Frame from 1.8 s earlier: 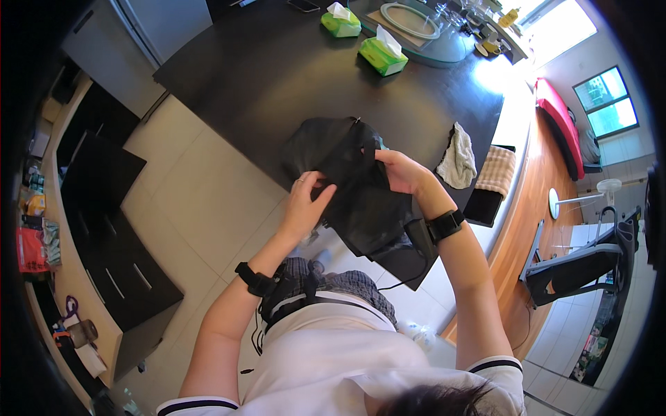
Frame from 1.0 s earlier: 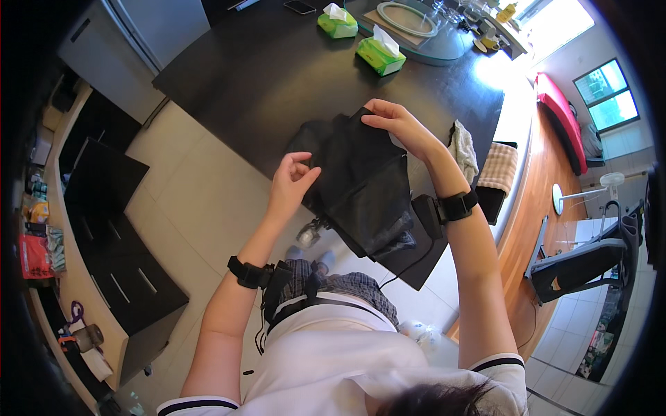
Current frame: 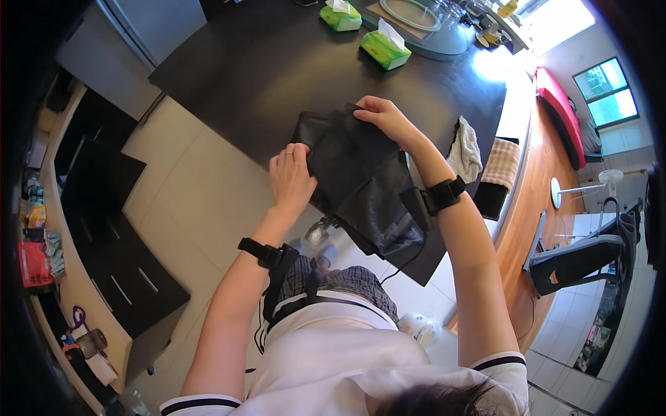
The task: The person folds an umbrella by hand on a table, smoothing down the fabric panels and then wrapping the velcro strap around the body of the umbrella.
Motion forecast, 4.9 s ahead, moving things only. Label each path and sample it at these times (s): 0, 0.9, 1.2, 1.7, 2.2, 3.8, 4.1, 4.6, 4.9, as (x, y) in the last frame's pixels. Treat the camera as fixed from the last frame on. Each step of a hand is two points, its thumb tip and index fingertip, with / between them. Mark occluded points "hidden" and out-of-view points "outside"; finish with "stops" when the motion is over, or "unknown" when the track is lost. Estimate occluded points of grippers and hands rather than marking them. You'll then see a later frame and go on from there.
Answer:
black and teal folding umbrella: (354, 175) (351, 179) (353, 181) (363, 181) (378, 188) (394, 187) (395, 198) (381, 282) (341, 295)
left hand: (310, 171)/(306, 149) (291, 194)/(285, 191) (322, 203)/(334, 224) (322, 188)/(337, 209) (354, 212)/(363, 224) (364, 227)/(356, 230) (346, 235)/(342, 217) (319, 283)/(303, 268) (303, 289)/(284, 283)
right hand: (355, 110)/(354, 113) (361, 133)/(364, 128) (380, 190)/(382, 184) (379, 248)/(377, 249) (377, 219)/(363, 231) (416, 207)/(422, 195) (424, 222)/(420, 226) (433, 194)/(421, 174) (351, 329)/(365, 305)

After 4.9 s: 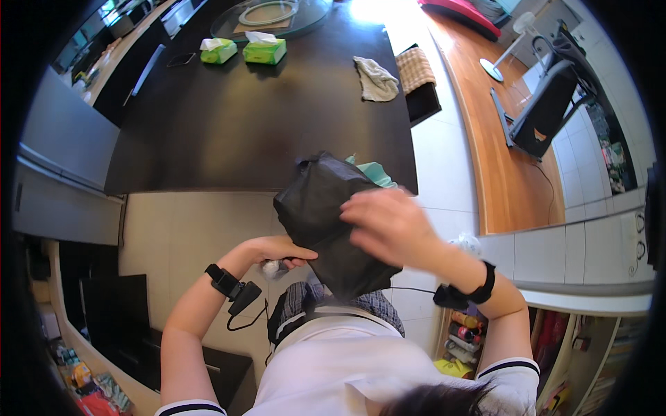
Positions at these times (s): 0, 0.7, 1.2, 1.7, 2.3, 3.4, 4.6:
black and teal folding umbrella: (335, 220) (411, 255) (416, 254) (408, 260) (405, 258) (400, 266) (409, 248)
left hand: (315, 253)/(295, 257) (366, 281)/(364, 263) (375, 267)/(384, 224) (374, 264)/(376, 247) (368, 260)/(379, 243) (367, 266)/(379, 248) (366, 270)/(372, 249)
right hand: (360, 239)/(349, 204) (416, 275)/(408, 233) (416, 256)/(417, 248) (409, 256)/(407, 243) (415, 261)/(420, 250) (411, 278)/(413, 260) (418, 229)/(404, 227)

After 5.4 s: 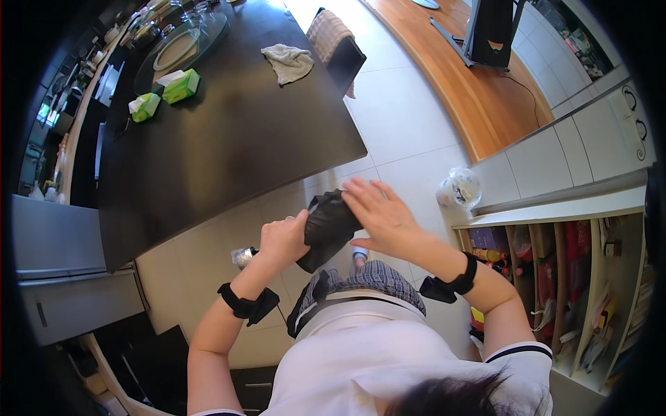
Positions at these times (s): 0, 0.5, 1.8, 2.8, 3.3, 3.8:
black and teal folding umbrella: (328, 227) (333, 243) (353, 262) (345, 205) (337, 190) (348, 179)
left hand: (302, 238)/(301, 216) (313, 244)/(318, 220) (333, 277)/(341, 265) (342, 237)/(353, 213) (337, 206)/(341, 202) (354, 196)/(344, 171)
right hand: (359, 235)/(352, 191) (365, 253)/(361, 234) (359, 237)/(339, 242) (372, 214)/(361, 210) (391, 196)/(399, 207) (363, 189)/(365, 201)

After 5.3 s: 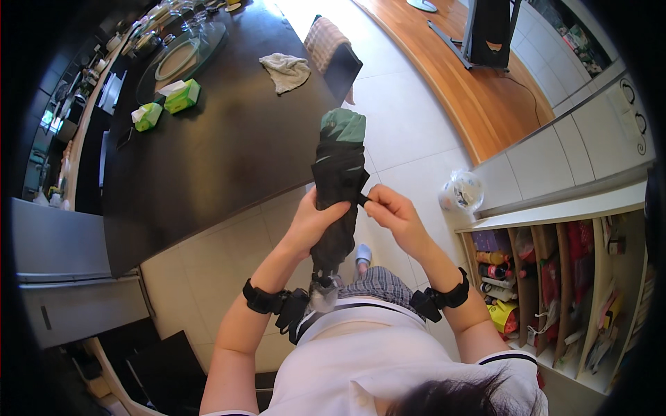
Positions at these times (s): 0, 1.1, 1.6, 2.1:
black and teal folding umbrella: (337, 198) (346, 187) (348, 190) (342, 207)
left hand: (348, 202)/(345, 186) (362, 195)/(341, 173) (364, 203)/(347, 171) (354, 221)/(347, 193)
right hand: (370, 200)/(376, 207) (356, 194)/(363, 191) (355, 200)/(369, 201) (373, 195)/(375, 207)

